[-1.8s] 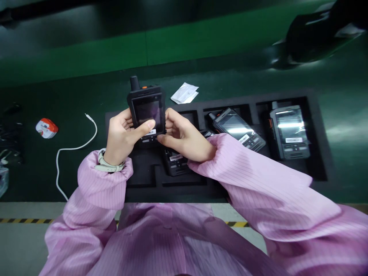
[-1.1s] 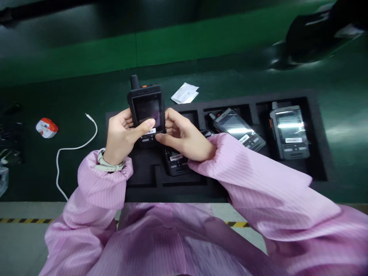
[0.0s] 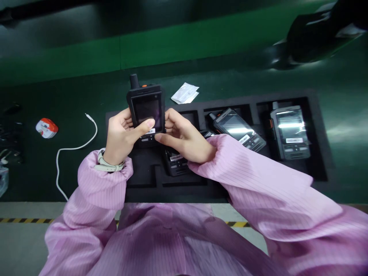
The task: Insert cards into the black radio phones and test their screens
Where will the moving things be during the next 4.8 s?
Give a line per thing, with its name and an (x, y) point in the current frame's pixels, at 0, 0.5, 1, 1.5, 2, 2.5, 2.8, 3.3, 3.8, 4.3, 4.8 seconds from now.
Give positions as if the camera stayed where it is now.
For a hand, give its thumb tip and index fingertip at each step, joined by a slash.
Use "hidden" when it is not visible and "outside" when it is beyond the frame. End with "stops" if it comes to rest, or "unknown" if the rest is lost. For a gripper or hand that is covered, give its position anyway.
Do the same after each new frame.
black radio phone: (147, 114) (146, 114) (146, 114) (146, 114) (144, 115) (143, 117) (143, 117) (143, 118) (138, 112) stops
left hand: (157, 124)/(148, 115) (157, 123)/(148, 116) (155, 122)/(150, 114) (155, 121)/(150, 114) (153, 116)/(147, 112) (153, 120)/(146, 111) (153, 121)/(146, 112) (153, 121)/(147, 111) (149, 113)/(141, 108) (148, 112)/(140, 109) (150, 115)/(141, 108)
right hand: (148, 139)/(163, 129) (149, 140)/(162, 129) (150, 138)/(162, 129) (150, 139)/(162, 129) (147, 136)/(161, 126) (146, 140)/(157, 126) (147, 141)/(158, 126) (148, 139)/(156, 125) (144, 141)/(148, 98) (148, 147)/(142, 106) (149, 144)/(143, 110)

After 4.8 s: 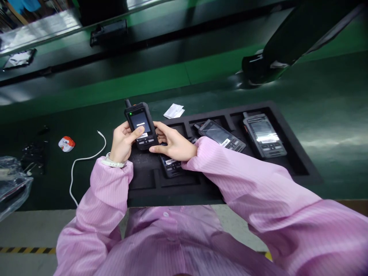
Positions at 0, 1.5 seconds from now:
black radio phone: (141, 126) (150, 136)
left hand: (146, 126)/(142, 123) (157, 145)/(148, 129)
right hand: (149, 150)/(143, 125) (147, 157)/(150, 138)

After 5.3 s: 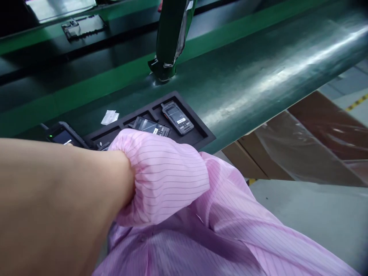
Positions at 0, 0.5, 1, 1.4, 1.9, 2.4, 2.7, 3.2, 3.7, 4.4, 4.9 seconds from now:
black radio phone: hidden (71, 147) (62, 140) (72, 150) stops

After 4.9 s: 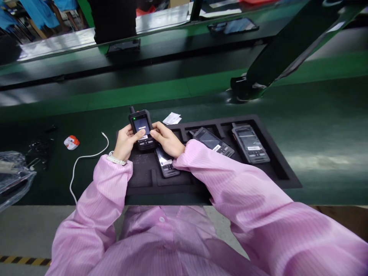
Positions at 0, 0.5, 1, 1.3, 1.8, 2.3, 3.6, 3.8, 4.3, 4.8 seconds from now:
black radio phone: (142, 130) (142, 130) (143, 130) (143, 132) (149, 136) (152, 136) (151, 136) (152, 137) (152, 135) (146, 135)
left hand: (148, 129)/(143, 125) (147, 129)/(143, 125) (148, 131)/(144, 125) (150, 133)/(143, 127) (155, 145)/(149, 131) (157, 145)/(151, 129) (155, 146)/(152, 129) (157, 147)/(153, 128) (156, 145)/(151, 132) (150, 138)/(146, 128)
right hand: (147, 132)/(148, 131) (147, 132)/(149, 131) (146, 135)/(149, 131) (143, 142)/(150, 132) (145, 149)/(151, 139) (149, 149)/(155, 142) (149, 149)/(156, 143) (148, 150)/(156, 144) (147, 148)/(153, 141) (142, 144)/(151, 140)

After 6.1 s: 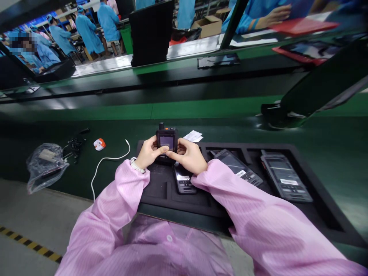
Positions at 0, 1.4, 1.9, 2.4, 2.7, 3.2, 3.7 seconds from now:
left hand: (172, 147)/(167, 139) (171, 147)/(167, 139) (171, 147)/(166, 139) (171, 147)/(166, 139) (172, 146)/(167, 139) (173, 147)/(167, 139) (172, 156)/(168, 143)

